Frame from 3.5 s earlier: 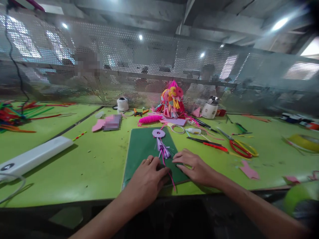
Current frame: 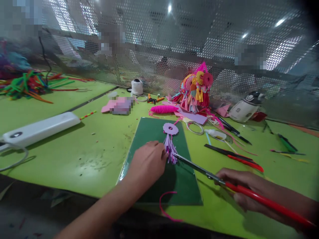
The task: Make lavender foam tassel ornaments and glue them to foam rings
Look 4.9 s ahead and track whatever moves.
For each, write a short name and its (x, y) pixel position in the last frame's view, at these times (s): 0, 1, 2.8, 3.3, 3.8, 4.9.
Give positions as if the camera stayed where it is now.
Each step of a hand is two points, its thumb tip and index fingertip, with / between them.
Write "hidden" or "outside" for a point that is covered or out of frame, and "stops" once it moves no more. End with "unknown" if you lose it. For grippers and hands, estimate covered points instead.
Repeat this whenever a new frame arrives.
scissors with red and yellow handles: (232, 186) (216, 173) (207, 166) (291, 222) outside hidden
pink cord offcut: (161, 205) (161, 205) (161, 205) (168, 208) (183, 208) hidden
left hand: (164, 154)/(162, 158) (160, 150)/(163, 153) (155, 150)/(156, 155) (162, 194)/(165, 197) outside (171, 233)/(189, 224)
right hand: (232, 200)/(220, 187) (208, 183)/(211, 181) (201, 176)/(202, 174) (274, 225)/(266, 207) outside (240, 146)/(238, 149)

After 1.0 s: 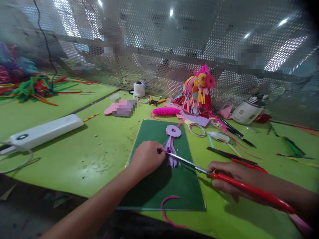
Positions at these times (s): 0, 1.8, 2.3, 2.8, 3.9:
scissors with red and yellow handles: (219, 177) (211, 170) (302, 233) outside hidden
pink cord offcut: (162, 209) (162, 209) (170, 212) (185, 213) hidden
left hand: (162, 152)/(165, 156) (157, 153)/(158, 158) (164, 199)/(167, 202) outside outside/(193, 231)
right hand: (212, 188)/(214, 186) (204, 181)/(205, 178) (283, 235)/(273, 214) outside (244, 149)/(242, 153)

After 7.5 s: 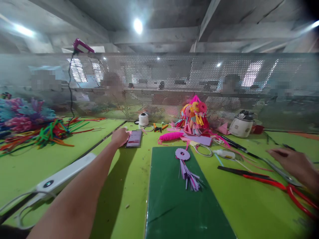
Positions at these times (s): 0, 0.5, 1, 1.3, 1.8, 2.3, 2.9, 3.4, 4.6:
lavender foam ring ornament with tassels: (184, 165) (184, 165) (184, 165) (184, 165) (184, 165) (185, 164) (186, 168) (187, 165) (208, 164)
scissors with red and yellow handles: (292, 186) (292, 186) (292, 186) (292, 186) (292, 186) (305, 190) (305, 191) (302, 194) (304, 192)
right hand: (266, 151)/(266, 154) (263, 160)/(262, 161) (263, 161)/(263, 161) (264, 161)/(264, 162) (298, 157)/(303, 166) (310, 200)/(296, 181) (303, 197)/(298, 186) (278, 176)/(273, 172) (210, 136)/(208, 136)

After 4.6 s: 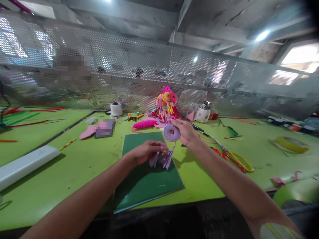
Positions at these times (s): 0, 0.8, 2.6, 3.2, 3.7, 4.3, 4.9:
lavender foam ring ornament with tassels: (168, 143) (159, 155) (155, 154) stops
light blue foam strip: (183, 141) (183, 141) (183, 141) (182, 138) (170, 139) (157, 139) (156, 144)
left hand: (166, 148)/(168, 149) (158, 144)/(171, 151) (145, 139)/(140, 145) (144, 146)/(142, 149) (155, 144)/(154, 150) (156, 141)/(154, 147) (153, 140)/(152, 148)
right hand: (170, 120)/(171, 122) (160, 123)/(160, 125) (193, 126)/(194, 125) (182, 140)/(185, 142) (174, 141)/(174, 144) (160, 142)/(156, 140) (158, 148)/(160, 150)

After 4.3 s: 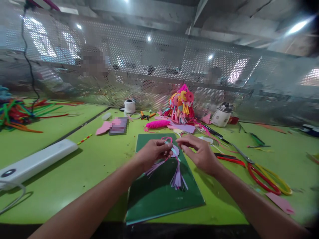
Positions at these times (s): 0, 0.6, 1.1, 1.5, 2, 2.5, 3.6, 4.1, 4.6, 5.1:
light blue foam strip: (177, 143) (174, 147) (176, 148) (178, 147) (180, 144) (177, 149) (175, 138) (177, 146) (190, 147) (188, 159)
left hand: (175, 145)/(172, 151) (171, 143)/(169, 152) (171, 148)/(166, 152) (171, 150)/(168, 154) (172, 148)/(168, 152) (172, 151)/(169, 155) (170, 143)/(167, 148) (177, 148)/(172, 154) (168, 166)/(166, 169) (174, 154)/(172, 154)
right hand: (180, 147)/(175, 144) (177, 153)/(178, 155) (183, 147)/(187, 152) (188, 143)/(190, 147) (191, 142)/(187, 136) (188, 146)/(188, 148) (194, 141)/(196, 145) (182, 147)/(178, 149) (186, 147)/(187, 146) (188, 158)/(187, 157)

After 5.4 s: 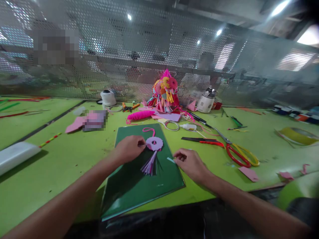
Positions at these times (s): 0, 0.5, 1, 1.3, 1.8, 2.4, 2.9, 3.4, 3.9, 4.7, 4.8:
lavender foam ring ornament with tassels: (153, 151) (147, 141) stops
light blue foam strip: (171, 160) (167, 143) (161, 144) (165, 148) (162, 151) (164, 156) stops
small white glue bottle: (189, 127) (189, 127) (185, 125) (193, 124) (181, 132) (171, 137) (170, 136) (171, 137) (171, 137) (175, 133) (176, 135)
left hand: (147, 147)/(146, 148) (172, 141)/(174, 146) (164, 137)/(161, 135) (165, 140)/(163, 145) (164, 142)/(162, 146) (166, 150)/(165, 151) (167, 151)/(165, 151) (167, 154)/(165, 151) stops
right hand: (175, 160)/(173, 160) (170, 144)/(171, 143) (186, 126)/(186, 125) (189, 125)/(187, 121) (179, 138)/(176, 127) (167, 144)/(163, 129) (166, 142)/(164, 129) (167, 144)/(163, 131) (168, 143)/(164, 130) (171, 139)/(169, 127) (171, 141)/(168, 128)

